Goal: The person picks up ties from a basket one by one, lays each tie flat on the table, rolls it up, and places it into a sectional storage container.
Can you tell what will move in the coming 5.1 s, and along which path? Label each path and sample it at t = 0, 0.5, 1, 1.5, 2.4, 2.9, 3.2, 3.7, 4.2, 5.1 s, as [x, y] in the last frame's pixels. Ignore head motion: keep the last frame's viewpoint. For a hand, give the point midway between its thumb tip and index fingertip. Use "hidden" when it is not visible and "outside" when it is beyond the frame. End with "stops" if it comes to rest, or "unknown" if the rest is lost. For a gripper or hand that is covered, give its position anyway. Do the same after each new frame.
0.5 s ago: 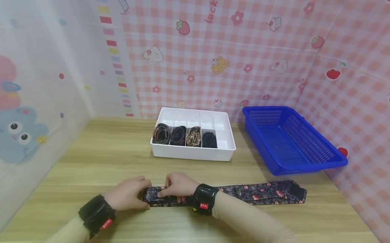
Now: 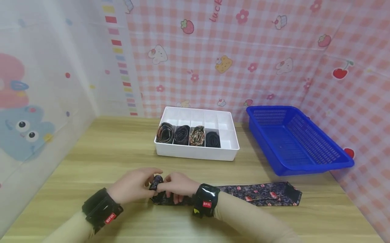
dark floral necktie: [230, 192] [240, 192] [235, 193] [242, 194] [177, 194] [179, 190] [193, 193] [190, 192] [185, 188] [184, 187]
left hand: [160, 181] [167, 193] [162, 194] [179, 183] [172, 187] [182, 177] [196, 180] [186, 187] [187, 176] [179, 177]
right hand: [162, 188] [178, 188] [172, 187] [178, 189] [180, 187] [183, 182] [194, 184] [195, 186] [185, 180] [190, 182]

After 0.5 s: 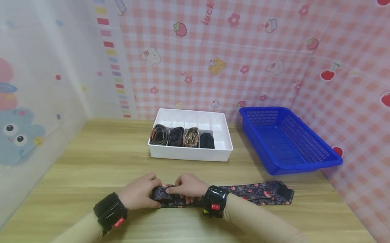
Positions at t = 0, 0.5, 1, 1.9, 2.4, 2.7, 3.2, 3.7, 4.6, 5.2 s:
dark floral necktie: [234, 192] [230, 194] [236, 193] [172, 196] [174, 192] [188, 194] [185, 193] [180, 190] [178, 188] [186, 188]
left hand: [161, 195] [156, 196] [174, 184] [166, 189] [177, 179] [190, 181] [181, 188] [181, 178] [174, 179] [189, 175]
right hand: [173, 190] [167, 189] [172, 191] [175, 189] [177, 184] [188, 185] [190, 187] [179, 182] [185, 184] [191, 185]

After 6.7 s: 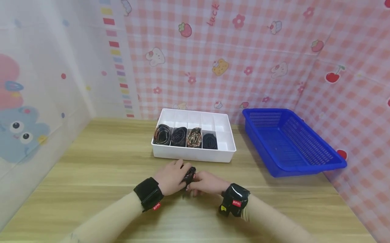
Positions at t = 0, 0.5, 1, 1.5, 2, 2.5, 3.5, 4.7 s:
dark floral necktie: [190, 177] [191, 177] [199, 168] [224, 137] [227, 139] [224, 143] stops
left hand: [189, 172] [192, 177] [203, 161] [224, 127] [224, 137] [152, 120] [153, 140] [149, 139]
right hand: [188, 186] [192, 187] [232, 146] [228, 147] [228, 147] [231, 144] stops

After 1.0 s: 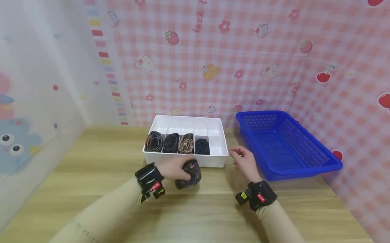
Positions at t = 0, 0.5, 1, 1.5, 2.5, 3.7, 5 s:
dark floral necktie: [190, 174] [217, 141] [221, 143] [218, 147] stops
left hand: [194, 166] [216, 131] [218, 141] [144, 127] [146, 147] [141, 146] [142, 146]

